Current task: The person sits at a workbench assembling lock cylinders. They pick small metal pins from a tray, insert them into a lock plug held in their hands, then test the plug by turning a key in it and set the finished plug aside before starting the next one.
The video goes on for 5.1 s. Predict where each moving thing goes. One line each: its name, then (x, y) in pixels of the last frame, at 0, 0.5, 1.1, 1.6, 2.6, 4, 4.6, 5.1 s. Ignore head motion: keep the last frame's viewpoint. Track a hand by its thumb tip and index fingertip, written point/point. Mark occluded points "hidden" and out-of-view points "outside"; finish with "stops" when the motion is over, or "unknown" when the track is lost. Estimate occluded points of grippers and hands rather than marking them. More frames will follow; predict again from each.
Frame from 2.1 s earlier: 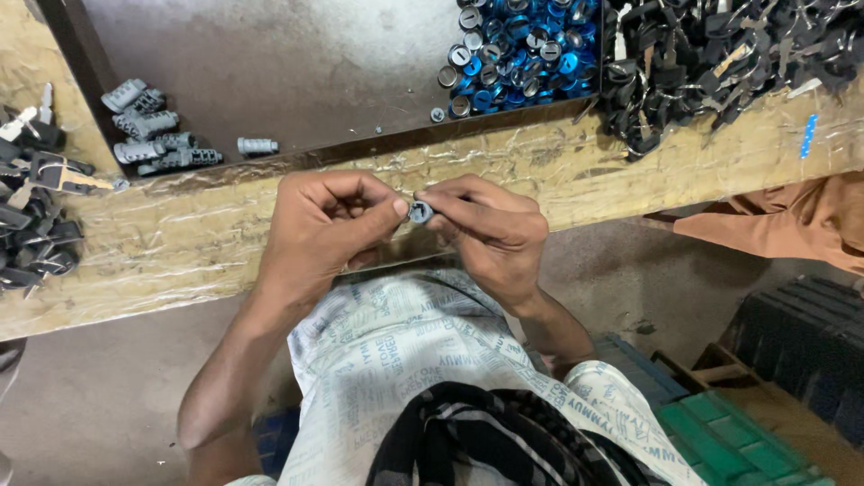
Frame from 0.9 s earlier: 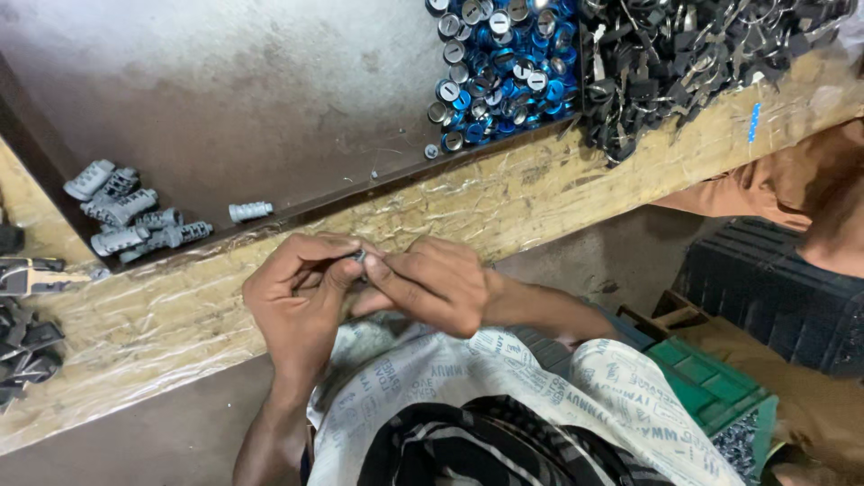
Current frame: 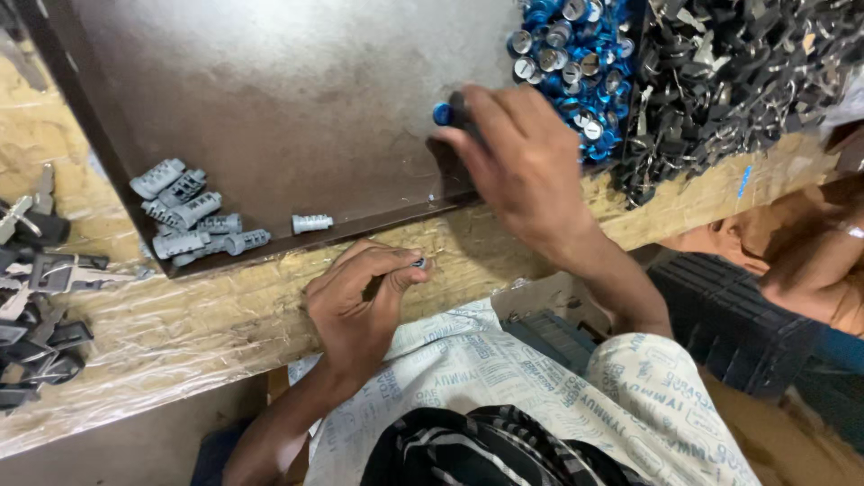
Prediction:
grey lock plug: (419, 263) (405, 284) (464, 298) (428, 270) (430, 269) (391, 286) (398, 313) (416, 271)
blue lock cap: (443, 113) (422, 270) (469, 294) (433, 265) (435, 265) (395, 282) (404, 312) (421, 270)
pair of black-headed keys: hidden hidden hidden hidden (637, 217) (432, 268) (426, 313) (439, 275)
left hand: (419, 265)/(413, 263) (384, 273)/(380, 268) (452, 301)/(454, 291) (415, 257)/(410, 249) (426, 260)/(417, 251) (387, 289)/(390, 269) (381, 302)/(388, 285) (411, 267)/(414, 249)
right hand: (448, 130)/(458, 91) (426, 287)/(437, 267) (443, 314)/(459, 298) (595, 192)/(643, 177) (663, 225)/(680, 207) (454, 274)/(443, 255) (435, 309)/(429, 301) (443, 282)/(441, 240)

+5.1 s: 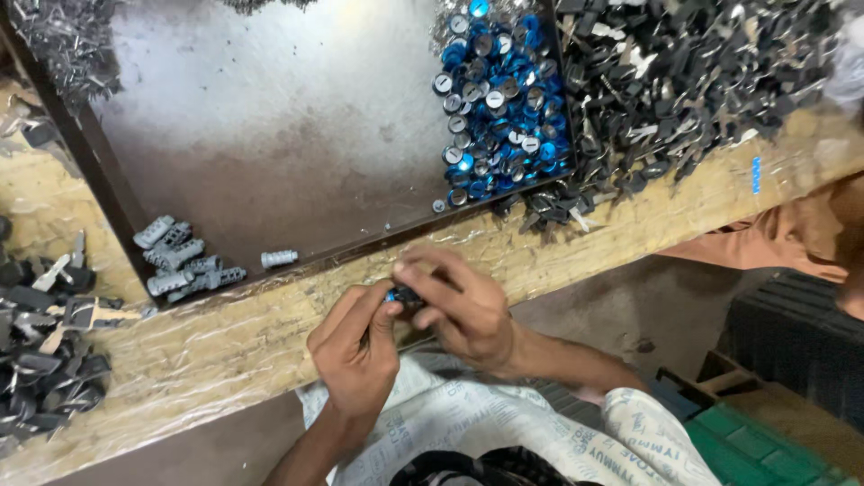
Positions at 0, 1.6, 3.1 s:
grey lock plug: (389, 297) (357, 277) (357, 277)
blue lock cap: (393, 296) (374, 278) (374, 278)
pair of black-headed keys: (409, 298) (397, 278) (397, 278)
left hand: (393, 297)/(392, 279) (346, 294)/(340, 281) (353, 306)/(358, 307)
right hand: (417, 306)/(407, 265) outside (341, 63)/(346, 63)

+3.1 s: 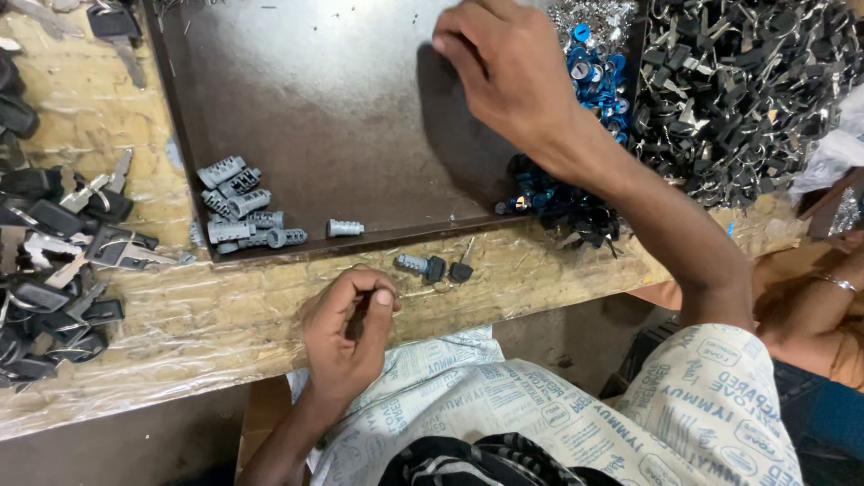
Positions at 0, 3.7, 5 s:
left hand: (386, 289)/(390, 290) (359, 272)/(368, 275) (414, 299)/(425, 293)
right hand: (447, 44)/(451, 45) (320, 47)/(310, 33) (426, 308)/(420, 290)

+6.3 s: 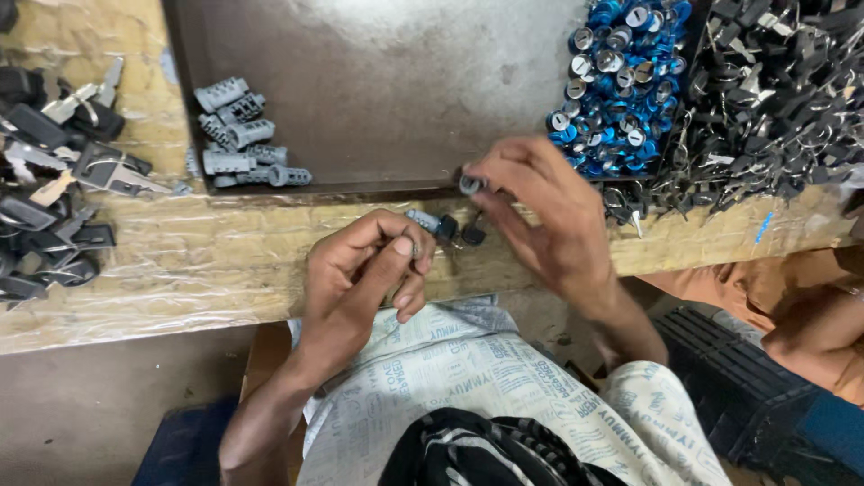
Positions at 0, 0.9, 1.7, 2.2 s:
grey lock plug: (471, 184) (453, 248) (383, 238) (395, 240)
left hand: (404, 242)/(420, 256) (431, 246)/(426, 251) (376, 235)/(370, 222) (392, 241)/(388, 226)
right hand: (479, 202)/(477, 170) (446, 260)/(462, 228) (560, 89)/(557, 79) (574, 49)/(589, 39)

